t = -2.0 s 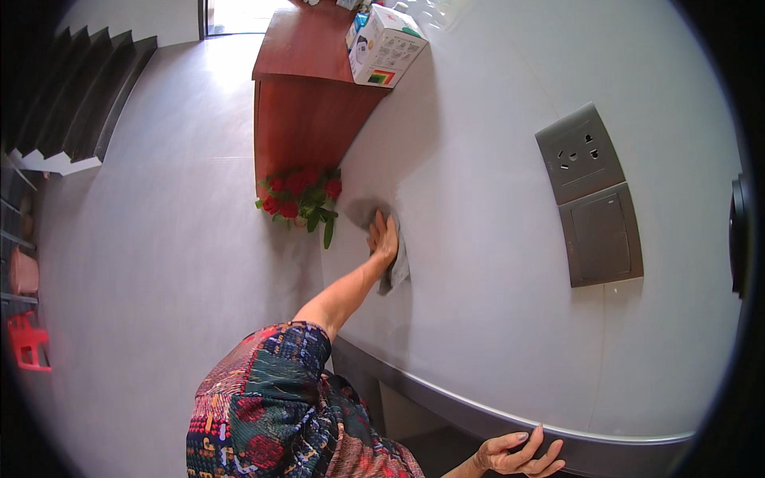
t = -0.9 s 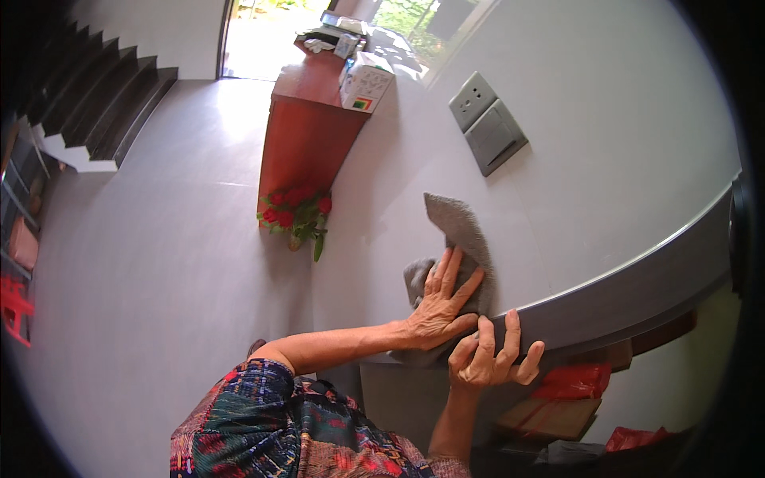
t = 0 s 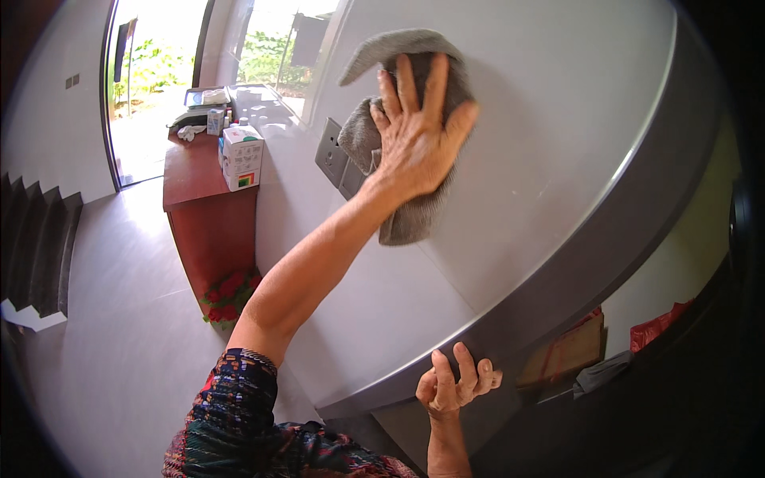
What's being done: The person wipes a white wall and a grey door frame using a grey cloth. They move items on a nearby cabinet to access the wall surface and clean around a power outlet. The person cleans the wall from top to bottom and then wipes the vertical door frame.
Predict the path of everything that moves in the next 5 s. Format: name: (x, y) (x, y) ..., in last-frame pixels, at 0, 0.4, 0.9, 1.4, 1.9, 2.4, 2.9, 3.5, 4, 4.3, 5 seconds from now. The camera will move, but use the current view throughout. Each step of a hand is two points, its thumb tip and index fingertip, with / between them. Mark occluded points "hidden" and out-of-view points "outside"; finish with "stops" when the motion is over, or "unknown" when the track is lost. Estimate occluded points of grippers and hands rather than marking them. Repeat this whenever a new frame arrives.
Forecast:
grey cloth: (400, 125) (441, 264) (367, 289) (303, 252) (303, 299) (348, 382) (386, 397) (403, 372) (375, 436) (402, 468) (547, 356)
left hand: (483, 121)/(441, 63) (481, 328)/(480, 273) (399, 307)/(387, 268) (316, 228)/(297, 214) (299, 278)/(291, 281) (344, 361)/(337, 363) (401, 388)/(377, 369) (436, 394)/(425, 367) (373, 411)/(379, 398) (406, 447)/(428, 430) (447, 399)/(436, 385)
right hand: (440, 372)/(436, 356) (436, 379)/(460, 362) (459, 374)/(477, 363) (471, 381)/(513, 375) (479, 386)/(512, 385) (483, 400)/(494, 392) (469, 404)/(470, 392) (446, 424)/(477, 403) (423, 446)/(455, 427) (409, 461)/(422, 451) (574, 322)/(609, 304)

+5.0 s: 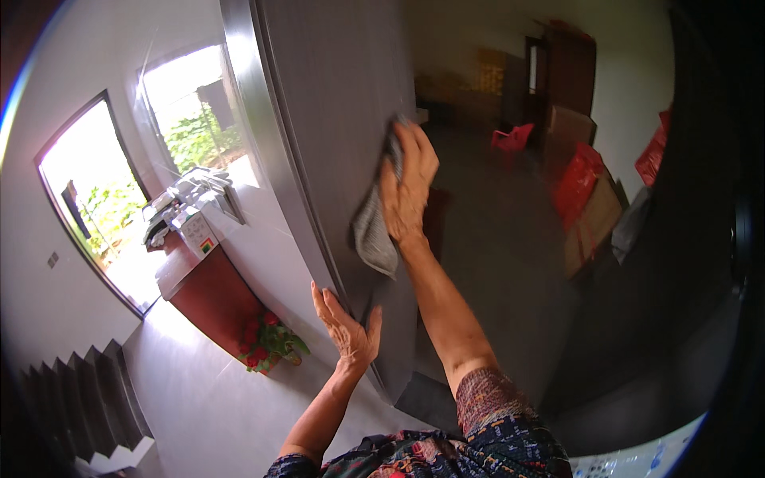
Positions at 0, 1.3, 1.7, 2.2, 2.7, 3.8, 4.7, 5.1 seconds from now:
grey cloth: (379, 213) (399, 226) (397, 303) (395, 251) (395, 330) (397, 366) (392, 344) (380, 310)
left hand: (372, 309)/(324, 291) (362, 308)/(316, 295) (365, 311)/(310, 292) (369, 317)/(318, 286) (376, 319)/(335, 290) (421, 433)/(419, 426) (388, 420)/(389, 420) (414, 421)/(411, 400)
right hand: (383, 170)/(397, 132) (398, 192)/(414, 161) (385, 283)/(404, 256) (372, 263)/(392, 223) (395, 304)/(408, 292) (401, 328)/(420, 304) (403, 303)/(415, 289) (396, 267)/(411, 253)

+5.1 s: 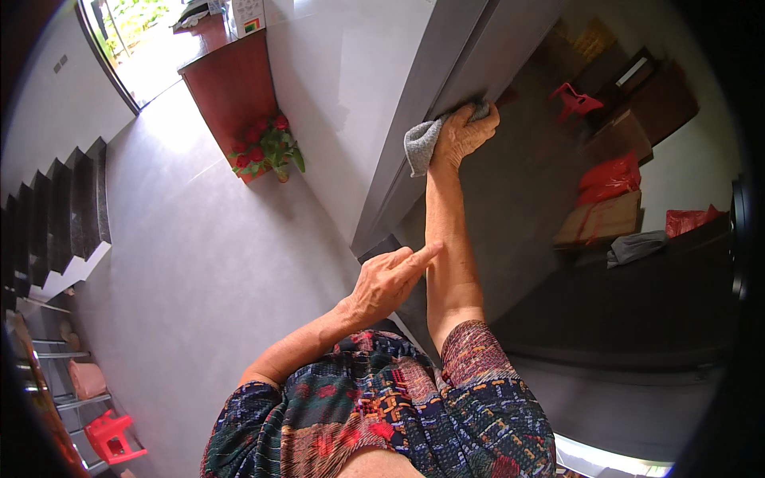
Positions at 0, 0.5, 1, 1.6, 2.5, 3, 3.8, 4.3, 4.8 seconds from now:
grey cloth: (430, 137) (445, 116) (424, 157) (467, 107) (416, 196) (437, 171) (401, 196) (393, 217) (399, 208)
left hand: (422, 266)/(436, 239) (397, 259)/(398, 242) (396, 227)/(382, 197) (404, 169)/(368, 134) (407, 165)/(371, 130) (393, 196)/(364, 166) (367, 228)/(356, 204) (364, 244)/(353, 226) (366, 250)/(355, 232)
right hand: (471, 105)/(489, 103) (494, 68)/(517, 65) (456, 121)/(469, 120) (489, 69)/(518, 57) (437, 174)/(447, 167) (458, 148)/(482, 130) (403, 166)/(425, 156) (362, 224)/(380, 211) (391, 205)/(415, 191)

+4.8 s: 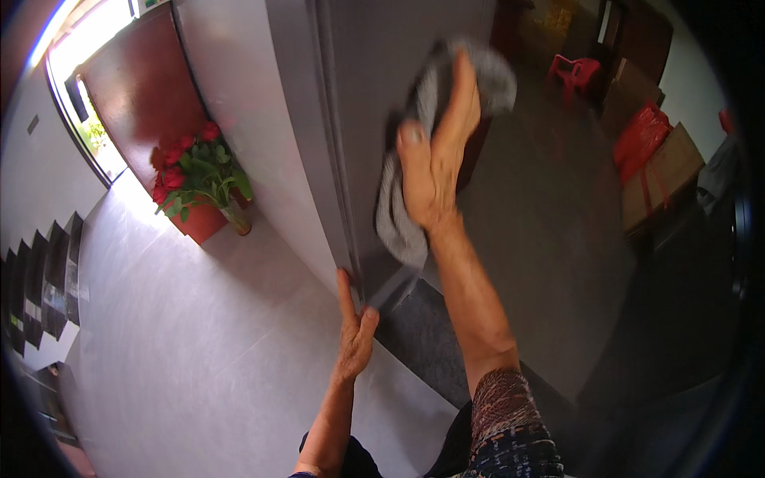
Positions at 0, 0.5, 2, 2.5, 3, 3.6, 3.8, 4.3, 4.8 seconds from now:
grey cloth: (428, 131) (425, 235) (406, 202) (416, 278) (381, 319) (357, 178) (335, 208) (348, 262) (308, 139)
left hand: (374, 308)/(342, 271) (377, 311)/(342, 272) (342, 316)/(342, 290) (334, 321)/(343, 293) (306, 324)/(323, 302) (295, 311)/(320, 303) (294, 313)/(318, 304) (273, 315)/(295, 307) (265, 317)/(287, 309)
right hand: (401, 123)/(459, 59) (447, 198)/(462, 179) (345, 218)/(397, 167) (429, 255)/(439, 246) (391, 293)/(388, 293) (336, 194)/(314, 167) (320, 235)/(309, 215) (351, 280)/(347, 267) (303, 165)/(282, 134)

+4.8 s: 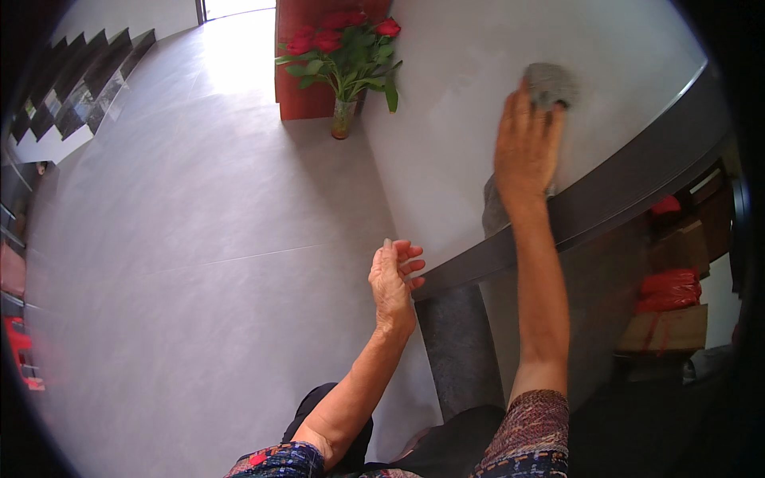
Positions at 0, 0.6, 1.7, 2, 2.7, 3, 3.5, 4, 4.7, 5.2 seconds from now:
grey cloth: (538, 119) (436, 239) (480, 282) (446, 258) (549, 147) (467, 213) (539, 142) (482, 92) (459, 202) (418, 161)
left hand: (389, 241)/(408, 244) (370, 239)/(390, 242) (464, 259)/(463, 243) (431, 242)/(426, 239) (555, 188)/(548, 140) (482, 240)/(466, 210) (554, 184)/(535, 133) (506, 137)/(493, 88) (477, 242)/(476, 200) (435, 178)/(418, 156)
right hand: (516, 134)/(519, 97) (427, 259)/(427, 250) (511, 256)/(499, 236) (547, 263)/(583, 240) (595, 210)/(651, 200) (580, 203)/(630, 188) (588, 209)/(639, 199) (601, 220)/(660, 233) (592, 202)/(648, 211) (639, 247)/(687, 264)

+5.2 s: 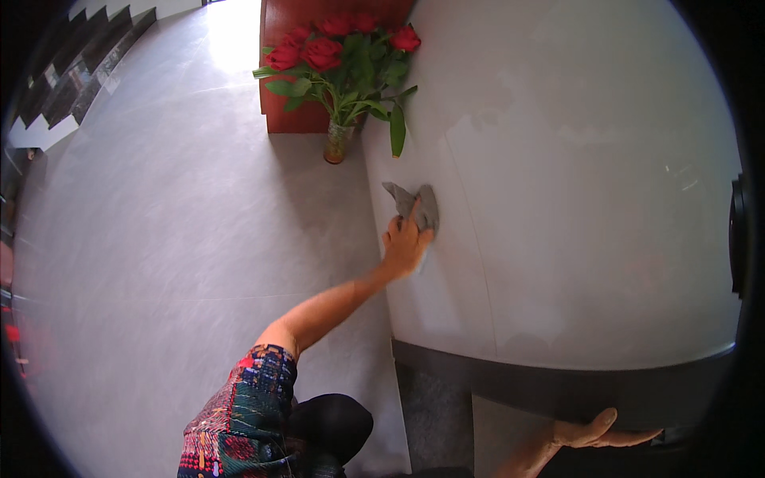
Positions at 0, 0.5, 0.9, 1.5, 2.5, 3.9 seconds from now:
grey cloth: (415, 212) (393, 236) (421, 318) (431, 193) (475, 123) (469, 173)
left hand: (431, 235)/(416, 204) (395, 244)/(383, 229) (444, 340)/(430, 306) (459, 210)/(442, 173) (510, 157)/(493, 100) (499, 215)/(490, 165)
right hand: (620, 407)/(660, 416) (632, 434)/(668, 442) (625, 409)/(662, 420) (615, 441)/(655, 454) (584, 399)/(635, 410) (602, 393)/(648, 399)

